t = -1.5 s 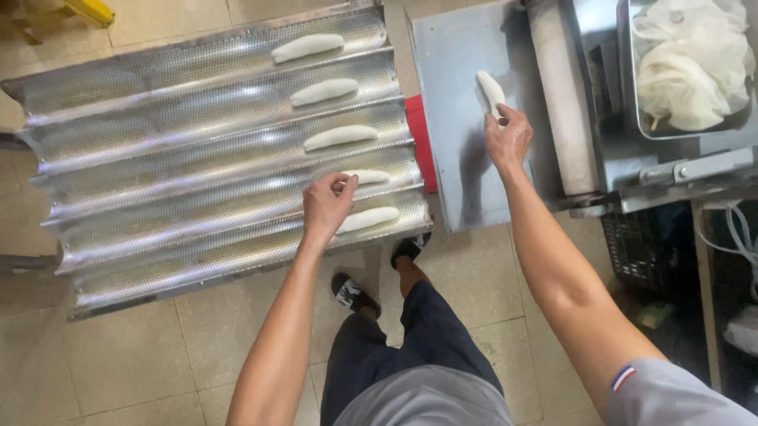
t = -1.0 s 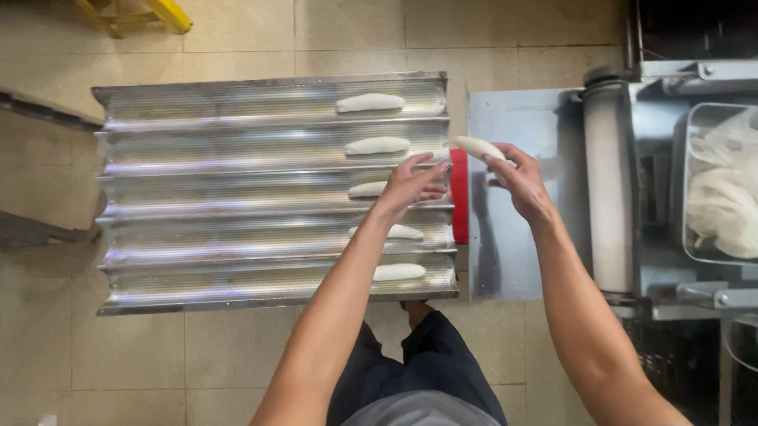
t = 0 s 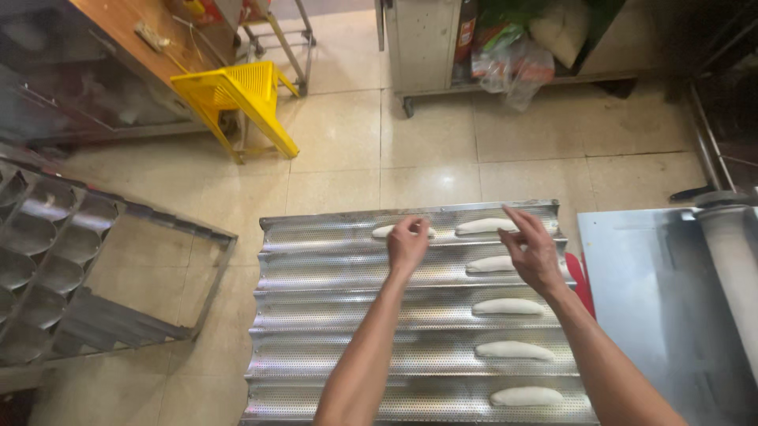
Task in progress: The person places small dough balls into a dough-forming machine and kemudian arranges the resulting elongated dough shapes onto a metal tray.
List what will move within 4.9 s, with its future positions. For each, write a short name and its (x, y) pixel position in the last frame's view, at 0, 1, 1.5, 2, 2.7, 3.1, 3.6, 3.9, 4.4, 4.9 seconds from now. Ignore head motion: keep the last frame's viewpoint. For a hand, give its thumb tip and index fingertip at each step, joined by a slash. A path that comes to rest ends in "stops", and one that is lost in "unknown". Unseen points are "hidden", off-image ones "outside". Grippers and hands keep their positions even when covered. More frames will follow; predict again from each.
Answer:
left hand: (425, 221)/(421, 222) outside unknown
right hand: (501, 236)/(504, 211) outside unknown

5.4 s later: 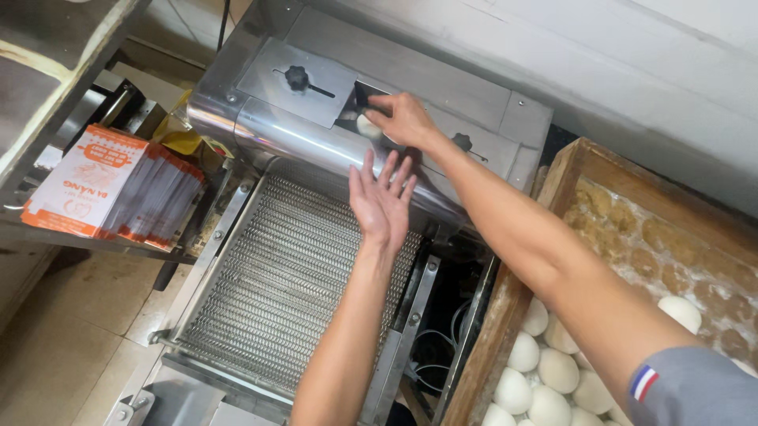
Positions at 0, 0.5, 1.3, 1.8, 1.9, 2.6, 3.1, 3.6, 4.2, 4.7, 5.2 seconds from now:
round dough ball: hidden outside outside outside outside (413, 124) hidden hidden hidden hidden hidden
round dough ball: (679, 314) (679, 314) outside (666, 336) (630, 321) (400, 229) (404, 182) (409, 150) hidden hidden hidden
round dough ball: hidden hidden outside outside outside (401, 189) (398, 134) hidden hidden hidden hidden
left hand: (351, 169)/(370, 148) (642, 260)/(630, 244) outside outside outside (381, 185)/(403, 183) (372, 151)/(390, 141) (353, 153)/(375, 137) (286, 270)/(312, 246) outside outside
right hand: (373, 112)/(375, 97) (676, 191)/(664, 175) outside outside outside (403, 130)/(406, 108) (396, 139)/(397, 118) (405, 154)/(403, 131) (438, 149)/(431, 141) outside outside

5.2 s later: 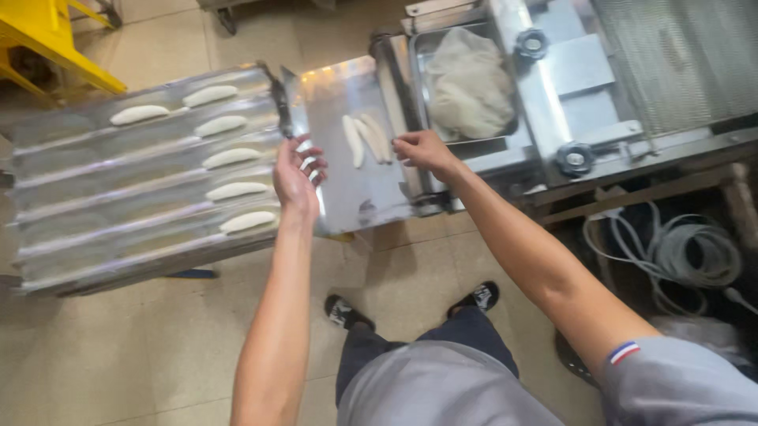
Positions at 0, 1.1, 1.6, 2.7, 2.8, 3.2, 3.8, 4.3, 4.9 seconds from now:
elongated dough roll: (353, 140) (137, 87) (38, 55) outside stops
elongated dough roll: hidden hidden hidden (336, 100) (336, 97) (292, 70) (108, 75) (53, 13) (53, 13)
left hand: (288, 140)/(311, 136) (152, 88)/(166, 93) (69, 75)/(63, 83) (278, 122)/(286, 125) (284, 123)/(290, 126) (269, 106)/(279, 114) (155, 118)/(156, 120) (198, 104)/(202, 103) (247, 106)/(257, 112)
right hand: (402, 140)/(400, 142) (163, 95)/(160, 80) (112, 80)/(107, 69) (348, 104)/(360, 105) (341, 105)/(356, 104) (312, 91)/(319, 88) (187, 109)/(187, 101) (349, 102)/(352, 84) (265, 120)/(261, 108)

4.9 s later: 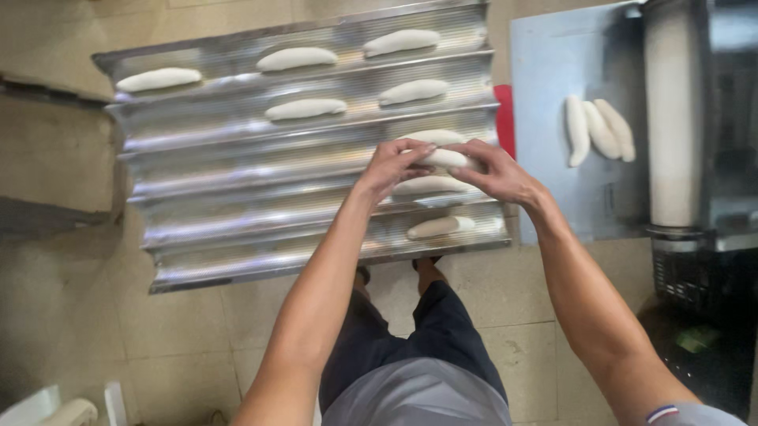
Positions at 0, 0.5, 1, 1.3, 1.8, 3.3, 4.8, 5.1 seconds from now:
elongated dough roll: (441, 157) (297, 123) (331, 148) stops
elongated dough roll: (616, 128) (616, 128) (564, 99) (570, 103) (411, 167) (334, 192) stops
elongated dough roll: (599, 129) (599, 129) (599, 129) (599, 129) (599, 129) (486, 182) (307, 250) (307, 250)
elongated dough roll: (577, 130) (577, 130) (577, 130) (577, 130) (577, 130) (577, 130) (487, 115) (369, 127)
left hand: (428, 148)/(432, 150) (312, 148)/(299, 151) (395, 144)/(391, 141) (464, 149)/(461, 145) (396, 157)/(397, 158) (451, 155)/(452, 150) (448, 119)/(441, 107) (359, 115)/(364, 114)
right hand: (453, 175)/(445, 152) (371, 145)/(369, 131) (563, 111)/(582, 110) (545, 118)/(567, 100) (421, 176)/(418, 154) (476, 178)/(469, 155) (497, 122)/(490, 123) (388, 137)/(389, 119)

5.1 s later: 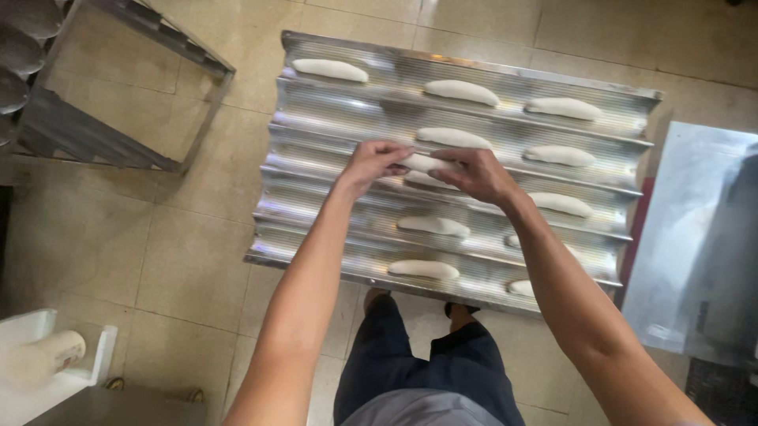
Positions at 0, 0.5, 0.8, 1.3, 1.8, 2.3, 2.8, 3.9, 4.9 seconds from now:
elongated dough roll: (423, 163) (346, 161) (297, 178) (297, 178) hidden hidden hidden hidden hidden
left hand: (407, 151)/(409, 151) (325, 152)/(310, 150) (364, 173)/(361, 172) outside outside outside outside outside outside
right hand: (434, 174)/(434, 158) (380, 175)/(375, 158) (417, 203)/(419, 181) outside outside outside outside unknown

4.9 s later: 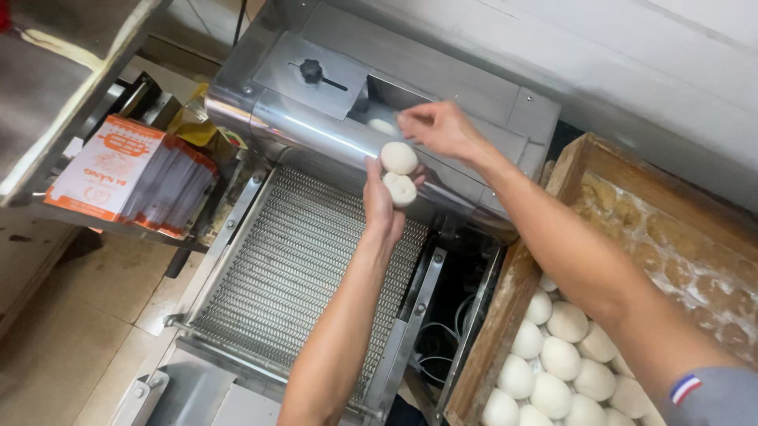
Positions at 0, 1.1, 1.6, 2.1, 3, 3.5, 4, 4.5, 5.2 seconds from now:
round dough ball: (399, 189) (408, 130) hidden hidden hidden hidden hidden hidden hidden
round dough ball: hidden hidden (687, 356) (693, 366) (467, 148) (376, 124) hidden hidden hidden
round dough ball: hidden hidden (554, 284) (598, 309) (448, 235) (395, 178) (405, 172) (403, 122) hidden
round dough ball: (583, 298) (583, 298) (583, 298) (583, 298) (459, 196) (398, 142) (383, 121) hidden hidden
left hand: (366, 156)/(398, 146) (419, 180)/(422, 161) (555, 293)/(555, 260) (643, 296)/(603, 281) (459, 196)/(458, 180) (372, 143)/(395, 134) (359, 156)/(389, 144) (365, 182)/(396, 162) outside
right hand: (402, 123)/(399, 118) (429, 96)/(427, 88) (616, 286)/(607, 261) (667, 370)/(667, 338) (466, 153)/(466, 118) (402, 129)/(400, 115) (395, 116)/(393, 107) (412, 107)/(417, 90) outside/(337, 418)

